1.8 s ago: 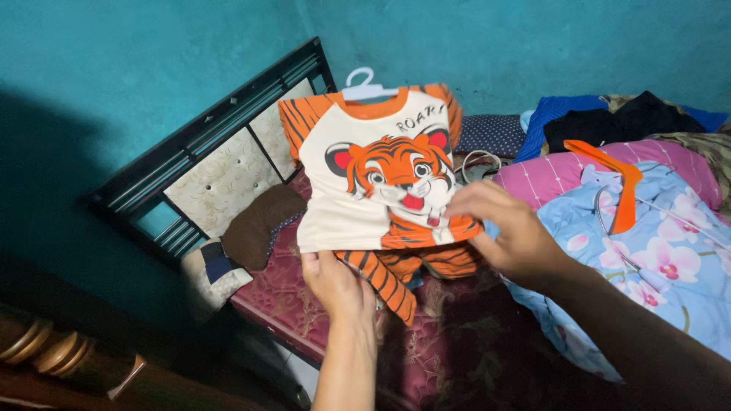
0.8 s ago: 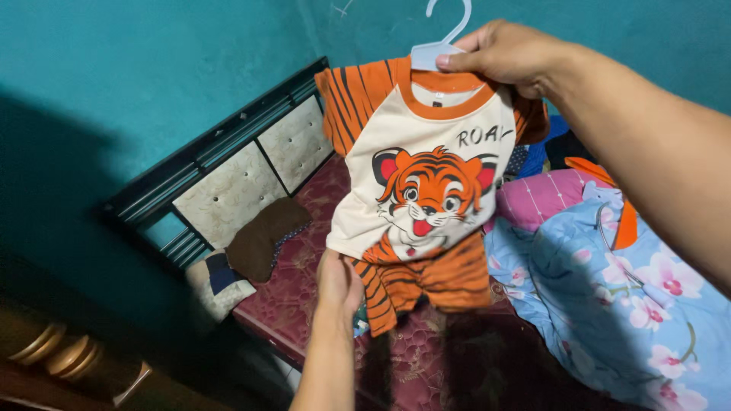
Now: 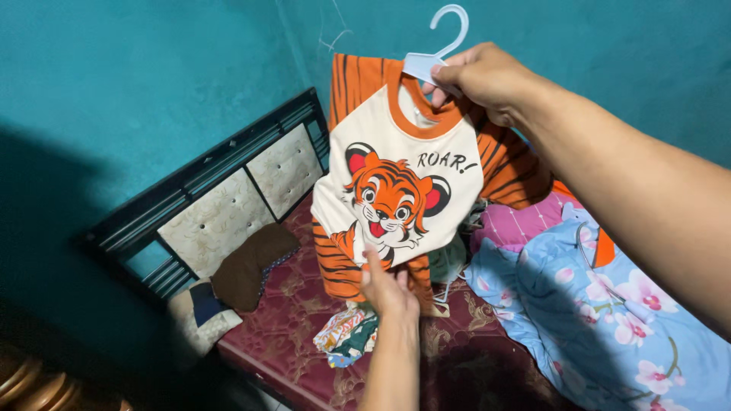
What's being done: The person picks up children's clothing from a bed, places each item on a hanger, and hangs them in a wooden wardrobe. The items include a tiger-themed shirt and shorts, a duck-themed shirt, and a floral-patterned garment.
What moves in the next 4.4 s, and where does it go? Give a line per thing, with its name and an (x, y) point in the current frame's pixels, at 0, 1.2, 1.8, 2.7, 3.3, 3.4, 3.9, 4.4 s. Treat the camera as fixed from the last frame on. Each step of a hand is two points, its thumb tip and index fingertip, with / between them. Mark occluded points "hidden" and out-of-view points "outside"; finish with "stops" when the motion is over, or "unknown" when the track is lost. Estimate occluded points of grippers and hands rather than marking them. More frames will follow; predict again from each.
tiger shirt and shorts on a white hanger: (400, 188) (422, 206) (467, 205) (435, 190) (448, 217) (444, 219) (432, 258) (425, 287)
left hand: (367, 244)/(372, 240) (476, 275)/(477, 260) (440, 266)/(447, 265) (483, 266)/(478, 249) (365, 264)/(365, 276) (370, 251)/(340, 248) (338, 187)/(332, 185) (347, 231)/(335, 222)
right hand: (434, 72)/(430, 89) (450, 74)/(447, 105) (495, 78)/(517, 111) (465, 48)/(462, 78) (450, 109)/(460, 138) (442, 118)/(452, 145) (410, 151)/(424, 174) (396, 190)/(390, 196)

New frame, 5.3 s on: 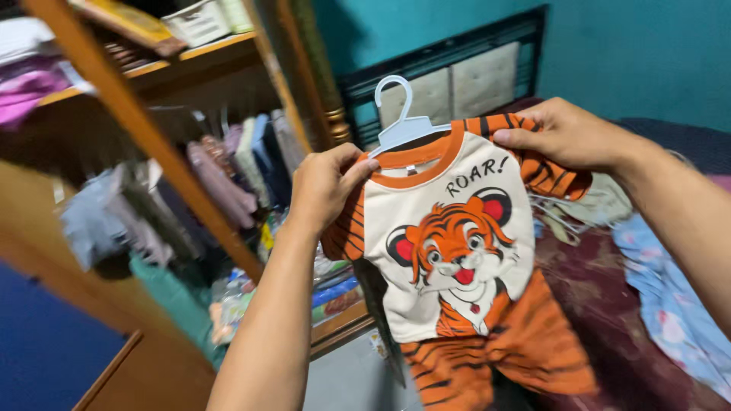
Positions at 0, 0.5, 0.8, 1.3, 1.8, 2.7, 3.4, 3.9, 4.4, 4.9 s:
tiger shirt and shorts on a white hanger: (457, 251) (344, 268) (301, 291) (242, 333) (245, 274) (261, 165) (271, 144) (270, 148) (270, 159) (253, 148)
bunch of assorted clothes on wire hangers: (251, 166) (251, 166) (251, 166) (251, 166) (251, 166) (285, 169) (291, 172) (277, 176) (257, 170) (239, 161)
left hand: (370, 166)/(363, 166) (244, 192)/(240, 195) (199, 231)/(200, 238) (170, 252)/(172, 254) (205, 205)/(210, 198) (285, 69)/(287, 65) (293, 75)/(295, 76) (279, 80)/(283, 80) (255, 86)/(259, 86) (233, 85)/(238, 87)
right hand: (502, 138)/(494, 151) (372, 158)/(372, 169) (337, 213)/(334, 218) (242, 264)/(232, 268) (249, 208)/(253, 214) (271, 129)/(281, 130) (282, 112)/(292, 112) (282, 107)/(295, 108) (278, 107)/(297, 104) (256, 103)/(274, 101)

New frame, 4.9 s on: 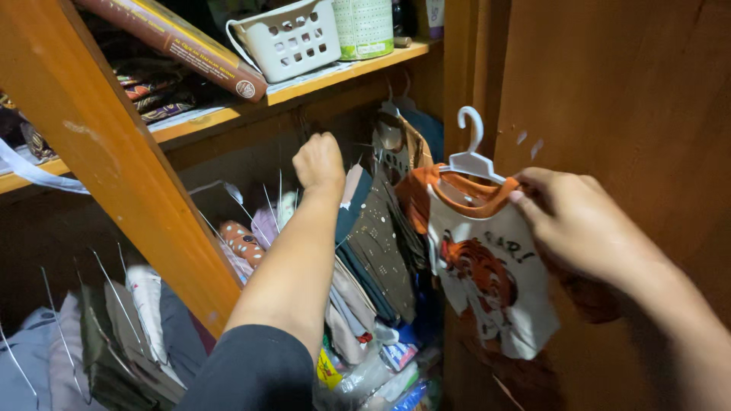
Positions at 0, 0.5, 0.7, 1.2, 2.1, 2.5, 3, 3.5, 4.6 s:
tiger shirt and shorts on a white hanger: (485, 268) (422, 240) (429, 236) (427, 214) (414, 207) (416, 221) (405, 197) (394, 203) (413, 175)
bunch of assorted clothes on wire hangers: (360, 263) (330, 236) stops
left hand: (323, 145)/(328, 148) (377, 131)/(373, 150) (376, 124)/(383, 136) (394, 131)/(391, 130) (396, 144)/(382, 155) (373, 157)/(381, 159) (378, 186)/(386, 192) (365, 184)/(360, 200) (402, 188)/(394, 200)
right hand: (507, 193)/(516, 184) (418, 162)/(417, 153) (402, 150)/(410, 145) (405, 141)/(407, 129) (408, 150)/(409, 142) (402, 161)/(402, 148) (415, 178)/(416, 178) (412, 177)/(413, 178) (450, 274)/(444, 272)

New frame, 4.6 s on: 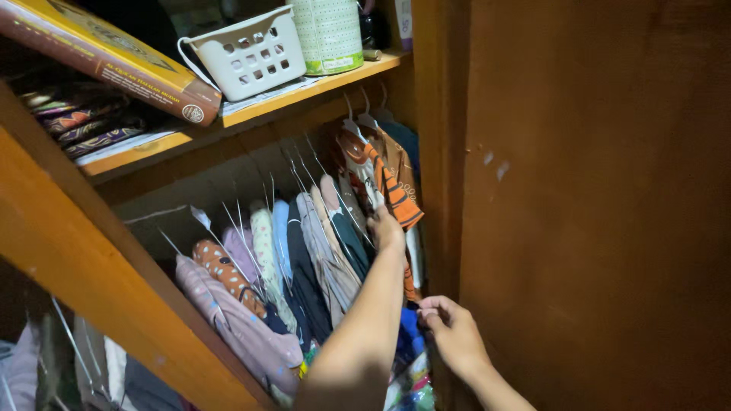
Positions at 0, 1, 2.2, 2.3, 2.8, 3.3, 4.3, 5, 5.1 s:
tiger shirt and shorts on a white hanger: (386, 194) (444, 294) (444, 294) hidden hidden hidden hidden hidden hidden
white shirt with orange duck lettering: hidden hidden (571, 320) (571, 320) (571, 320) (571, 320) (571, 320) (571, 305) (566, 310)
left hand: (378, 205)/(373, 216) outside outside outside outside (705, 351)/(687, 345) (598, 349)/(604, 350) (589, 306)/(546, 295) (584, 310)/(550, 306)
right hand: (426, 311)/(420, 306) outside unknown

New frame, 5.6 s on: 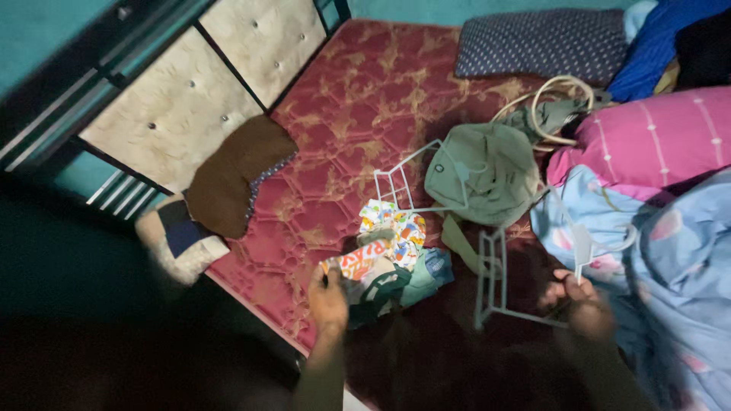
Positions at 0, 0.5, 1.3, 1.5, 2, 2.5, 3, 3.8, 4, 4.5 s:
white plastic frame hanger: (537, 268) (462, 410) (638, 309) outside hidden hidden hidden hidden hidden hidden
yellow shorts: hidden (479, 182) outside outside outside hidden hidden hidden outside hidden
white shirt with orange duck lettering: (360, 265) (433, 256) (619, 408) outside outside hidden outside outside outside hidden
left hand: (333, 263)/(342, 268) (365, 257)/(399, 233) outside/(528, 389) outside outside unknown
right hand: (569, 275)/(558, 273) (507, 288)/(482, 287) (605, 382)/(591, 341) outside outside unknown

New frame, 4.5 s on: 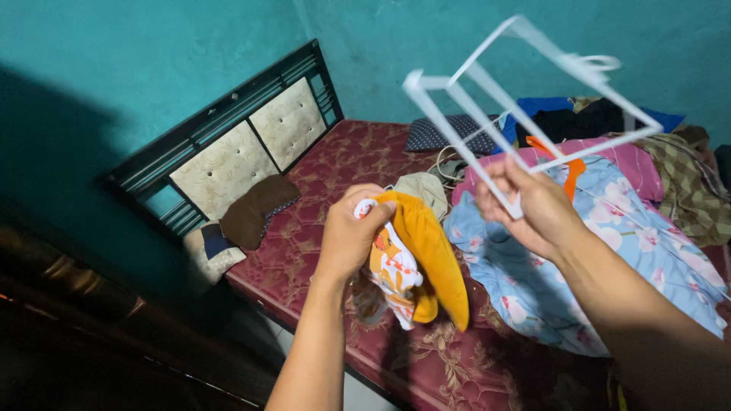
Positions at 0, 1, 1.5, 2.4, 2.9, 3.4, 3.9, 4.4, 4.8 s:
white plastic frame hanger: (525, 114) (472, 116) (449, 119) (407, 155) (439, 137) (419, 150) (406, 136) (412, 153) (410, 149)
yellow shorts: (434, 257) (441, 280) (431, 276) (452, 290) (425, 273) (424, 275) (446, 266) (446, 279) (422, 260)
white shirt with orange duck lettering: (391, 272) (374, 304) (357, 286) (390, 300) (363, 289) (319, 293) (355, 273) (348, 279) (346, 268)
left hand: (389, 207)/(389, 202) (409, 249)/(409, 248) (391, 231)/(389, 227) (412, 235)/(410, 237) (368, 228)/(369, 229) (346, 241)/(344, 245) (366, 197)/(348, 181) (374, 200)/(372, 193) (374, 201)/(369, 196)
right hand: (512, 154)/(487, 178) (412, 203)/(414, 213) (433, 222)/(427, 228) (447, 194)/(430, 213) (466, 202)/(453, 216) (480, 208)/(475, 219) (468, 184)/(462, 200) (472, 153)/(463, 142) (493, 64)/(506, 23)

